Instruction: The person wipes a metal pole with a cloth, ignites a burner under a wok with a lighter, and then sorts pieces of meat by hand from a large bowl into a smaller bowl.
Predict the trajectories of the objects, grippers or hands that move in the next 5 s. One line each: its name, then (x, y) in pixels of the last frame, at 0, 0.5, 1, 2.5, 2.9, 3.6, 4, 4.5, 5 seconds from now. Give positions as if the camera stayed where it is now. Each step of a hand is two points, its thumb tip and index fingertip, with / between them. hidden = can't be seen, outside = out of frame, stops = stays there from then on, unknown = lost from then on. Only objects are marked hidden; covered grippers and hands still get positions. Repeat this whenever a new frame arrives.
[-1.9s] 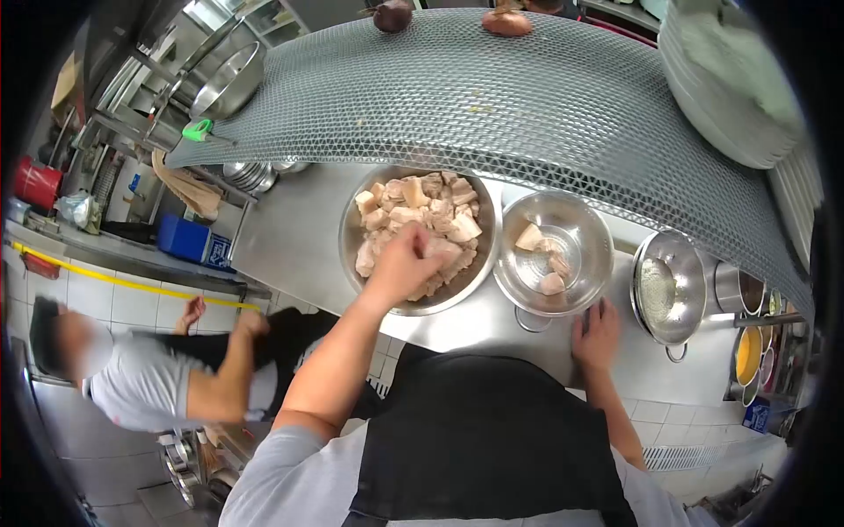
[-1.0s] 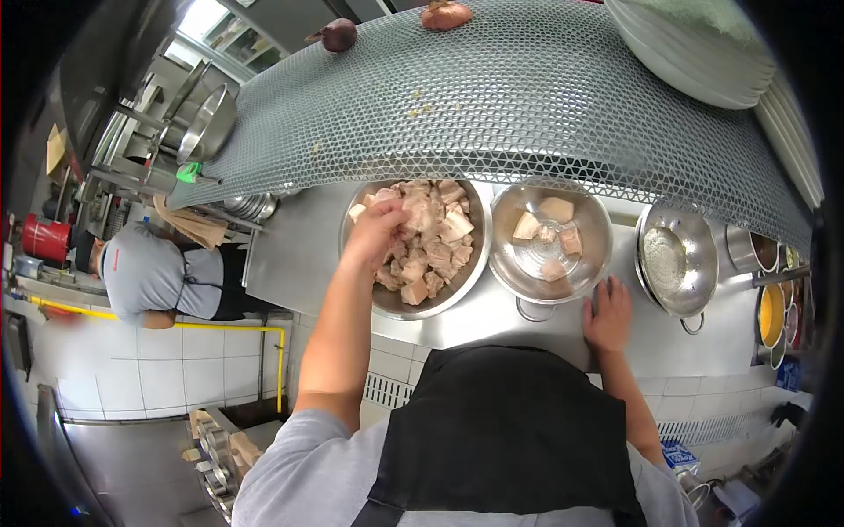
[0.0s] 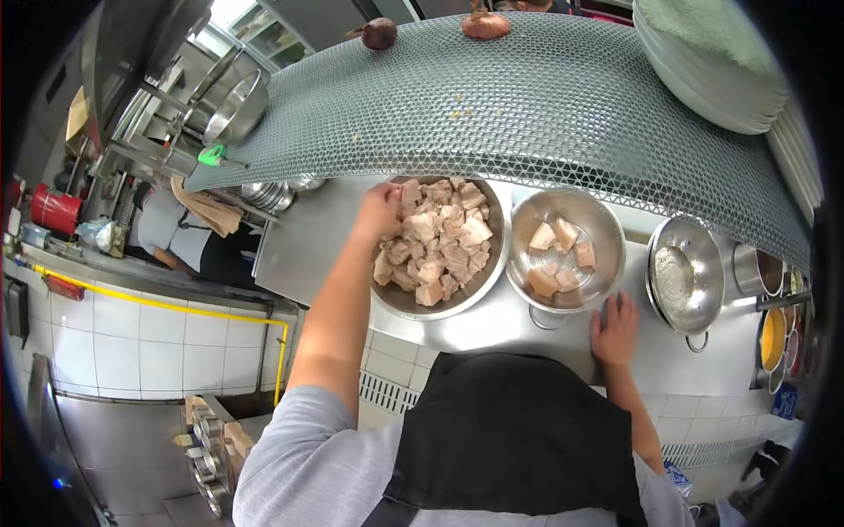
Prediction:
pinkish brown meat chunk: hidden hidden hidden (561, 230) (559, 207) stops
pale meat chunk: hidden hidden hidden hidden hidden (424, 262) (410, 266) (418, 284) hidden
left hand: (403, 194)/(403, 192) (419, 240)/(417, 224) (450, 219)/(444, 221) (443, 250)/(436, 240) (428, 276)/(426, 264) (413, 270)/(416, 256) (397, 269)/(412, 257) (423, 269)/(420, 258) (446, 264)/(437, 258)

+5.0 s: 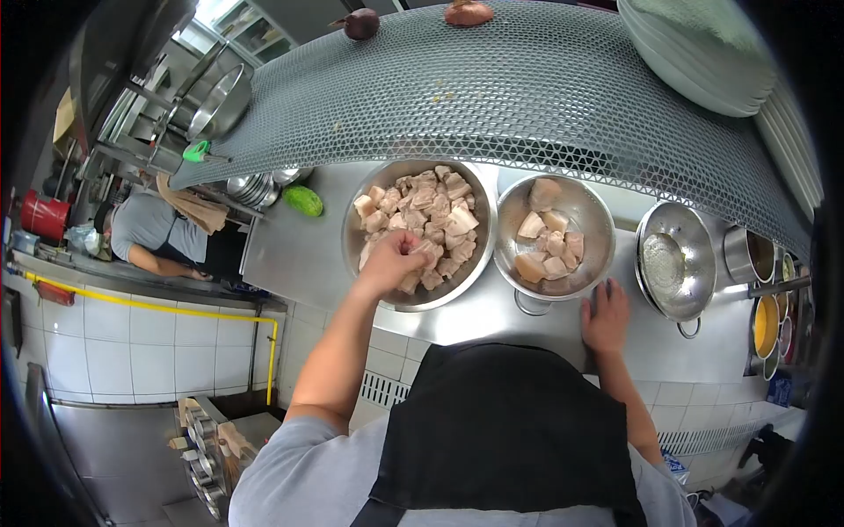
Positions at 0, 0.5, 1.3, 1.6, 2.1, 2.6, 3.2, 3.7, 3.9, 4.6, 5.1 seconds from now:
left hand: (431, 254)/(423, 248) (422, 205)/(426, 188) (423, 199)/(415, 182) (438, 192)/(422, 182) (431, 213)/(428, 203) (409, 202)/(406, 185) (423, 224)/(420, 212) (416, 206)/(425, 203) (430, 205)/(439, 202) (400, 208)/(394, 204) (419, 230)/(408, 227)

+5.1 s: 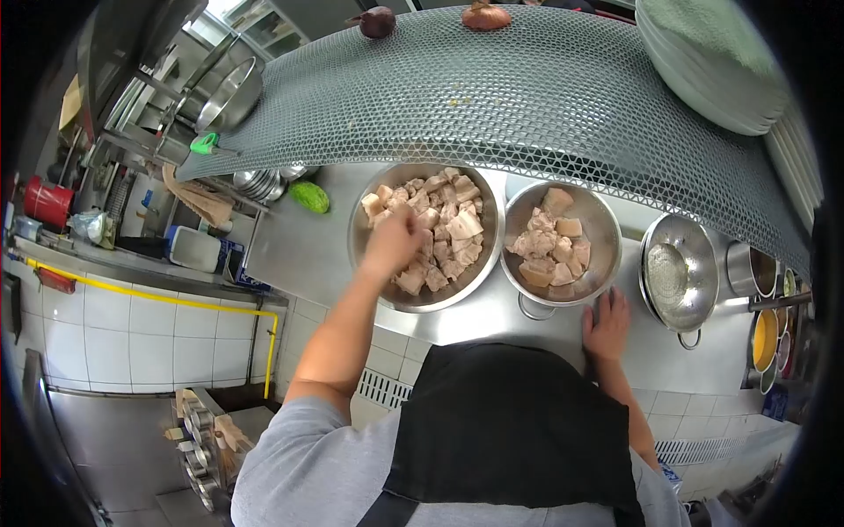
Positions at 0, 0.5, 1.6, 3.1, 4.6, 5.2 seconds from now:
left hand: (426, 232)/(415, 227) (416, 246)/(404, 229) (388, 204)/(405, 206) (417, 217)/(391, 223) (393, 280)/(397, 255) (390, 236)/(381, 231)

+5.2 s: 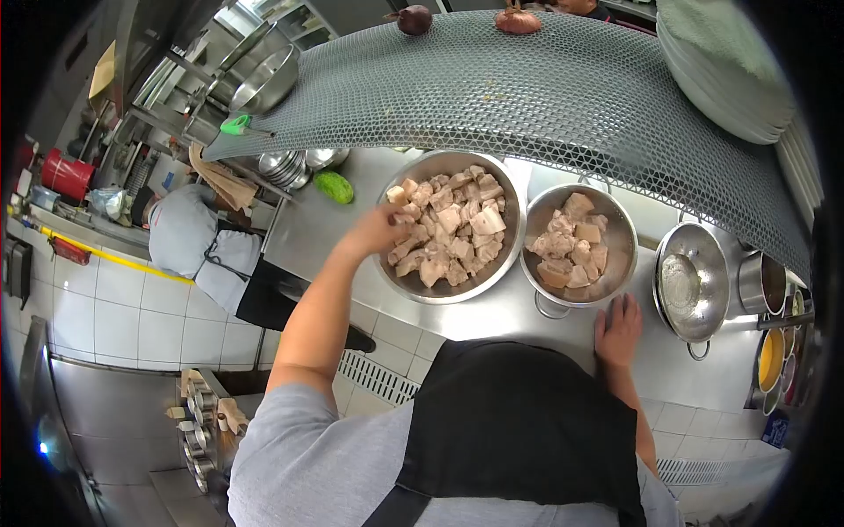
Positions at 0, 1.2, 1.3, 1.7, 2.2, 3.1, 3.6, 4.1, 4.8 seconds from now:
left hand: (414, 227)/(405, 223) (463, 194)/(447, 170) (467, 201)/(451, 175) (446, 201)/(444, 186) (428, 181)/(429, 172) (389, 199)/(391, 205) (399, 227)/(391, 225) (456, 204)/(435, 184) (456, 184)/(433, 195)

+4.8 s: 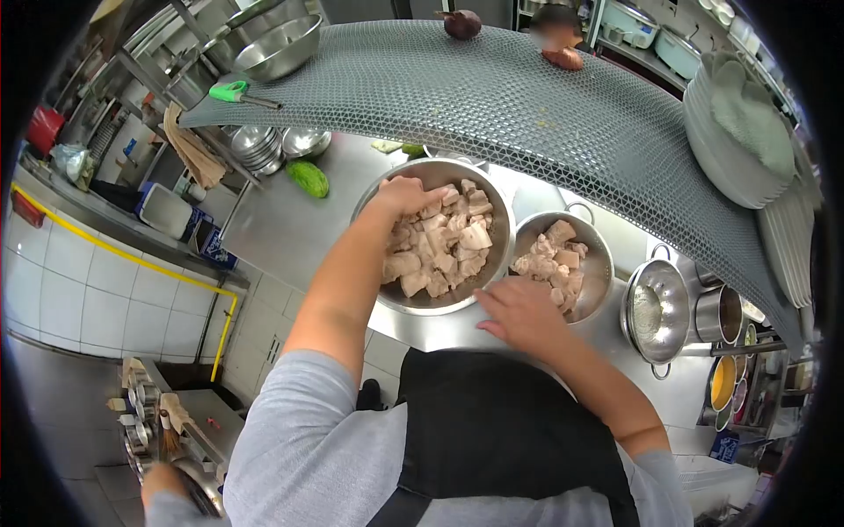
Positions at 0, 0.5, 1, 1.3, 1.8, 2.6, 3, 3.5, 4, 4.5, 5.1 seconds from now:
large steel bowl of meat: (434, 236) (433, 248) (426, 246) (425, 248) (421, 244) (417, 237) (420, 248) stops
left hand: (449, 195)/(419, 202) (428, 210)/(407, 217) (375, 206)/(363, 203) (378, 201)/(364, 202) (370, 177)/(364, 195) (362, 179)/(358, 196) (373, 195)/(362, 210) (352, 182)/(343, 188) (378, 234)/(383, 222) (368, 268)/(386, 257) (440, 207)/(447, 214)
right hand: (483, 324)/(485, 300) (466, 304)/(477, 302) (473, 319)/(489, 328) (469, 303)/(472, 311) (482, 299)/(489, 284) (485, 289)/(490, 277) (477, 301)/(483, 312) (484, 321)/(480, 342) (514, 332)/(506, 348) (458, 307)/(454, 320) (450, 308)/(447, 326)

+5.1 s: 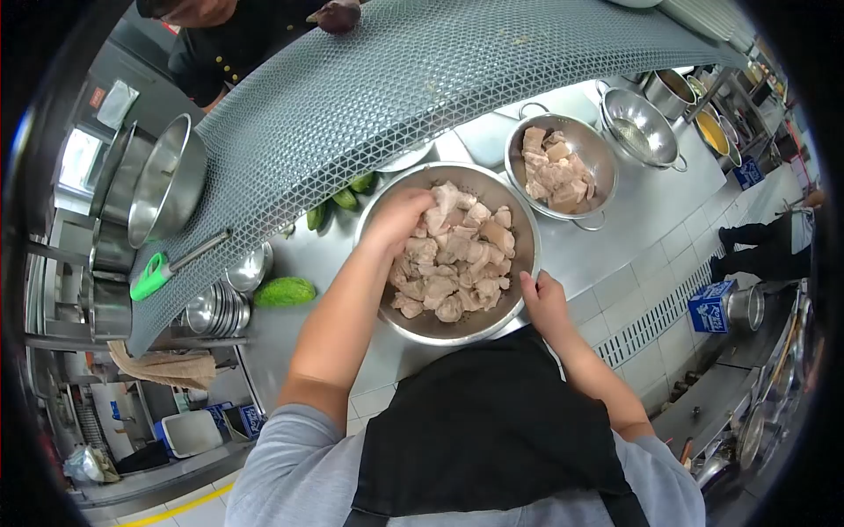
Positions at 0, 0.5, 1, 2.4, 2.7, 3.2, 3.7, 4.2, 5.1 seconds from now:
small two-handled steel colander: (561, 166) (561, 166) (561, 166) (561, 166) (561, 166) (561, 166) (572, 181) (570, 181) (574, 190)
meat chunk with brown skin: hidden hidden hidden hidden hidden (597, 202) (597, 202) (597, 202) (548, 189)
pale meat chunk: hidden hidden (395, 222) (430, 254) (425, 234) (561, 159) hidden hidden hidden
left hand: (437, 203)/(444, 204) (416, 202)/(432, 198) (416, 225)/(412, 219) (439, 259)/(432, 237) (439, 231)/(429, 216) (560, 148)/(538, 132) (536, 184)/(536, 177) (551, 178)/(553, 170) (536, 205)/(523, 194)
right hand: (521, 271)/(529, 288) (520, 275)/(528, 285) (519, 291)/(530, 301) (503, 237)/(487, 221) (490, 251)/(492, 239) (609, 169)/(621, 157) (602, 204)/(614, 175) (607, 210)/(617, 180) (609, 213)/(622, 193)

